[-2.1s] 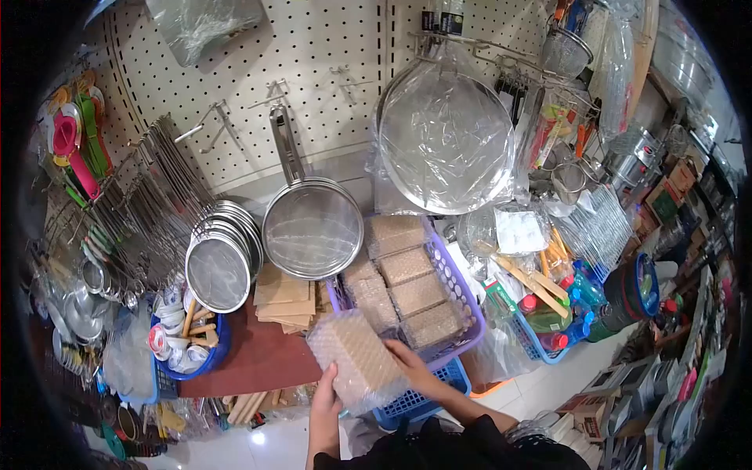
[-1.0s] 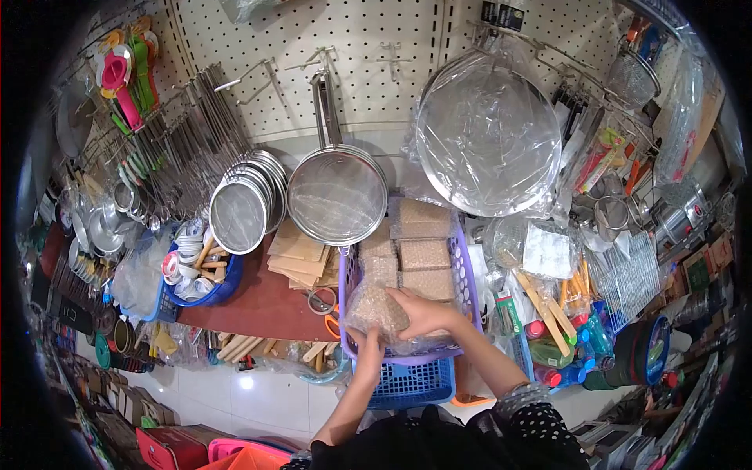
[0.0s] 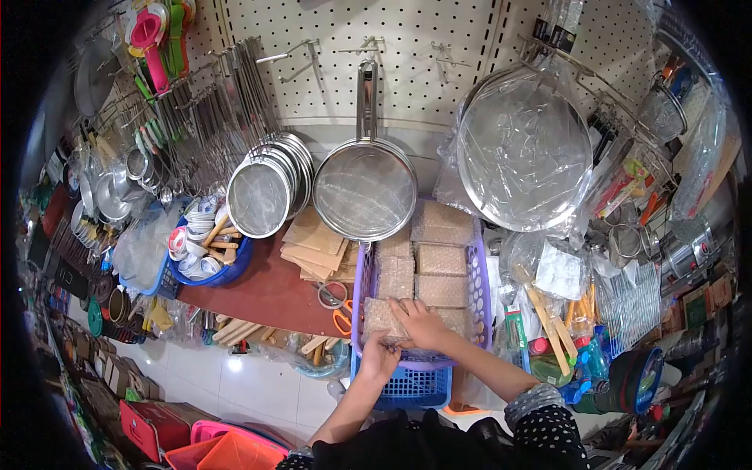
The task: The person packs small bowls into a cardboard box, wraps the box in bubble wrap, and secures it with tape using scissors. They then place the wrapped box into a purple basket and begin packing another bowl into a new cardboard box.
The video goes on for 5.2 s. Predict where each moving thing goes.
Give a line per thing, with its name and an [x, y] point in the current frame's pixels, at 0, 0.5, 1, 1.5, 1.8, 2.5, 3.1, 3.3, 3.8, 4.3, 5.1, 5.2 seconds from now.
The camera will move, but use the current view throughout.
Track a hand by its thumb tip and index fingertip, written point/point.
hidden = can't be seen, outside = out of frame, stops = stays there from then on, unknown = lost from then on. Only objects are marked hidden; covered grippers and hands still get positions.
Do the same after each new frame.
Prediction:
left hand: [383, 329]/[392, 325] [377, 344]/[382, 337] [382, 345]/[372, 321] [385, 347]/[374, 328] [399, 346]/[394, 324] [404, 347]/[395, 324] [403, 346]/[391, 318] [399, 343]/[399, 315] [264, 300]/[267, 290] [276, 259]/[279, 245] [296, 258]/[306, 242] [294, 260]/[307, 244]
right hand: [403, 346]/[391, 299] [405, 345]/[387, 303] [396, 345]/[377, 310] [395, 351]/[382, 315] [408, 351]/[412, 325] [408, 350]/[414, 325] [405, 347]/[414, 317] [401, 340]/[408, 311] [295, 309]/[291, 296] [311, 256]/[313, 234] [302, 275]/[300, 259] [306, 273]/[302, 257]

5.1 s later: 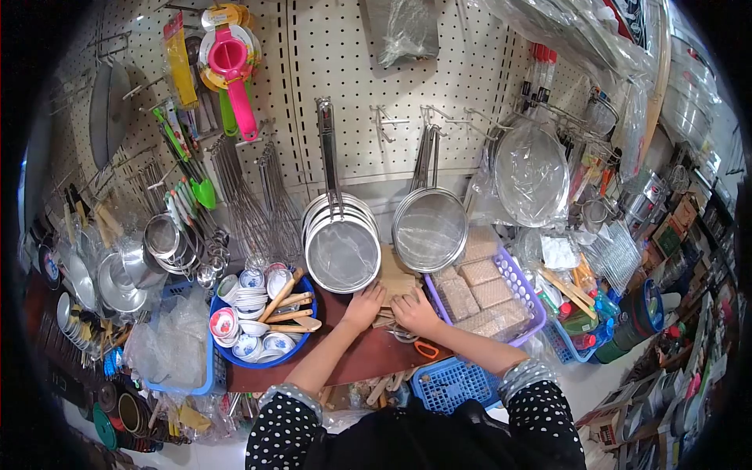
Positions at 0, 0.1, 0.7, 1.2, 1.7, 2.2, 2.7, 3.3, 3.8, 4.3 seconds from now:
small brown cardboard box: [397, 283] [397, 281] [398, 306] [348, 334] [347, 340] [345, 341] [340, 348] [342, 351] [342, 346] [352, 346]
left hand: [376, 304]/[383, 287] [379, 305]/[388, 287] [359, 338]/[378, 317] [319, 345]/[310, 338] [337, 356]/[319, 342] [352, 364]/[323, 335] [348, 373]/[322, 342] [349, 372]/[322, 340] [322, 361]/[308, 338] [322, 348]/[321, 337]
right hand: [400, 312]/[395, 300] [406, 309]/[400, 296] [414, 297]/[447, 263] [378, 329]/[386, 316] [366, 339]/[377, 318] [361, 361]/[368, 328] [347, 352]/[337, 337] [361, 373]/[329, 339] [367, 330]/[363, 317] [374, 337]/[369, 324]

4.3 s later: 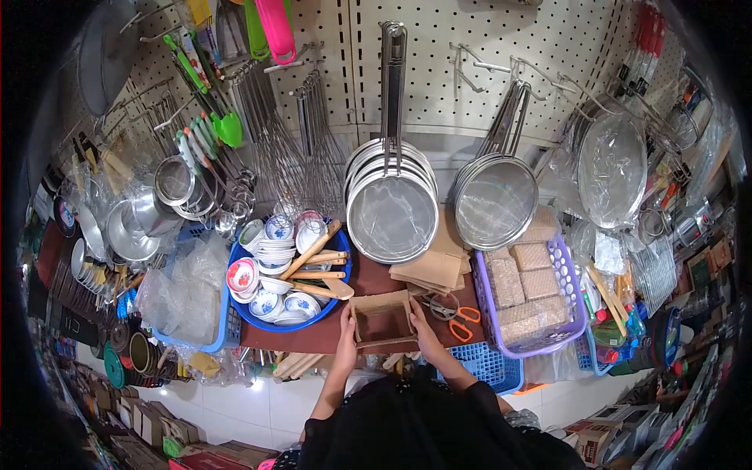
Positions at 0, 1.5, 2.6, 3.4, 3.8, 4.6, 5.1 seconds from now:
roll of clear tape: [443, 304] [443, 304] [425, 329] [354, 366] [328, 384] [308, 369] [307, 365]
left hand: [350, 319]/[351, 304] [374, 330]/[368, 315] [400, 338]/[394, 316] [338, 377]/[333, 361] [312, 402]/[301, 393] [286, 383]/[277, 370] [279, 378]/[271, 367]
right hand: [410, 315]/[407, 297] [403, 323]/[407, 309] [442, 340]/[438, 333] [376, 383]/[365, 385] [337, 401]/[333, 404] [285, 386]/[296, 389] [287, 378]/[296, 386]

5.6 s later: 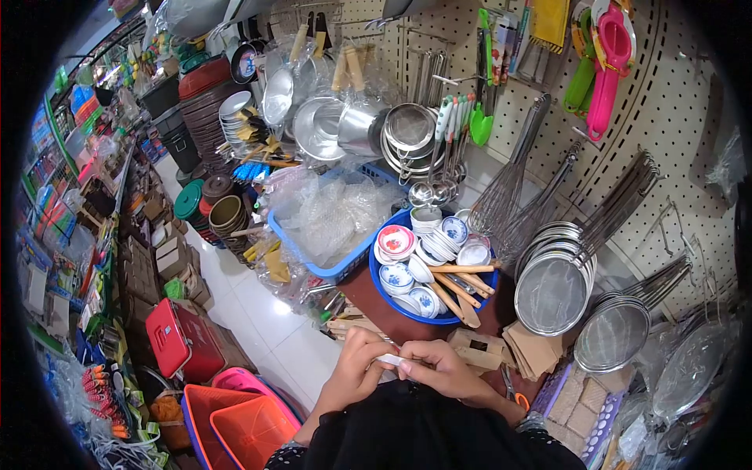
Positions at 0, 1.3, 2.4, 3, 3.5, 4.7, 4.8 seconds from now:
roll of clear tape: [392, 360] [389, 374] [376, 365] [374, 361] [367, 357] [368, 362] [374, 365]
left hand: [389, 360]/[393, 348] [379, 374]/[382, 362] [391, 394]/[377, 397] [391, 388]/[375, 393] [383, 383]/[370, 387] stops
right hand: [400, 369]/[401, 377] [391, 383]/[393, 383] [404, 383]/[400, 371] [400, 376]/[401, 364] [395, 373]/[393, 361] [397, 365]/[397, 361] [403, 369]/[402, 364]

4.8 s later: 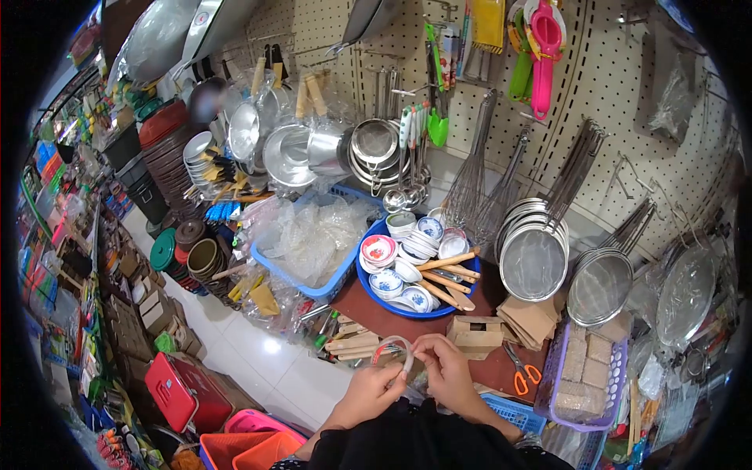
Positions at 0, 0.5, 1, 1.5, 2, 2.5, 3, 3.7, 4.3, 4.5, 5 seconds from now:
roll of clear tape: [392, 357] [430, 369] [478, 367] [508, 358] [531, 359] [541, 351] [543, 354] [530, 336] [512, 326] [510, 326] [500, 332]
orange-handled scissors: [522, 369] [522, 369] [522, 369] hidden hidden hidden hidden [526, 365] [556, 356] [569, 351] [554, 345]
left hand: [407, 376]/[398, 380] [437, 389]/[431, 389] [469, 380]/[463, 388] [504, 363]/[510, 357] [524, 364]/[534, 337] [540, 365]/[550, 336] [548, 347]/[549, 345] [533, 323]/[534, 323] [516, 302]/[517, 310] [519, 303]/[517, 307] [514, 312]/[512, 314]
right hand: [420, 353]/[418, 349] [459, 366]/[456, 367] [509, 361]/[500, 364] [538, 346]/[527, 348] [542, 344]/[538, 344] [555, 345]/[556, 341] [557, 342]/[561, 339] [516, 378]/[526, 370] [531, 375]/[545, 370] [535, 368]/[549, 360] [523, 367]/[539, 359]

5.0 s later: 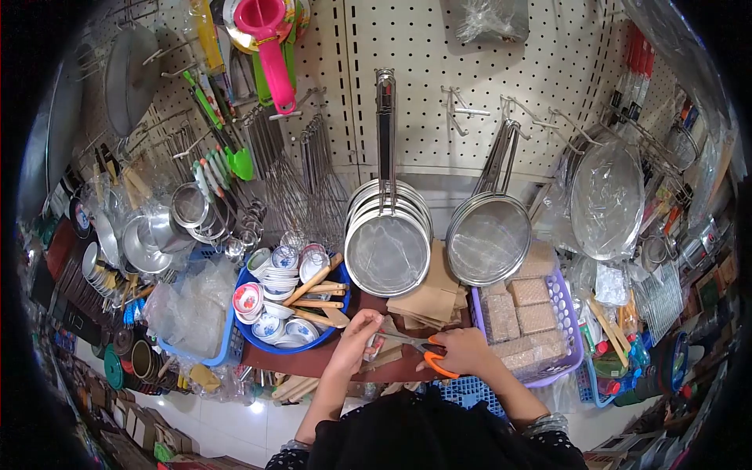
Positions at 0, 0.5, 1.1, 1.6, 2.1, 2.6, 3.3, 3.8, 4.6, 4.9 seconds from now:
roll of clear tape: [374, 343] [373, 348] [375, 353] [378, 350] [392, 344] [424, 343] [426, 344] [426, 344] hidden hidden
orange-handled scissors: [423, 348] [423, 352] [421, 354] [423, 353] [443, 365] [453, 342] [444, 343] stops
left hand: [379, 318]/[380, 319] [373, 319]/[375, 320] [373, 322]/[375, 323] [380, 321]/[381, 323] [399, 319]/[398, 322] [456, 345]/[447, 336] [435, 353]/[427, 312] [404, 360]/[371, 316] [362, 353]/[339, 335] [363, 358]/[351, 343]
right hand: [419, 367]/[440, 348] [422, 369]/[437, 349] [416, 373]/[437, 352] [417, 372]/[436, 352] [433, 373]/[454, 367] [438, 351]/[448, 339] [444, 338]/[441, 336] [402, 355]/[401, 345] [411, 321]/[388, 326] [414, 331]/[398, 328]

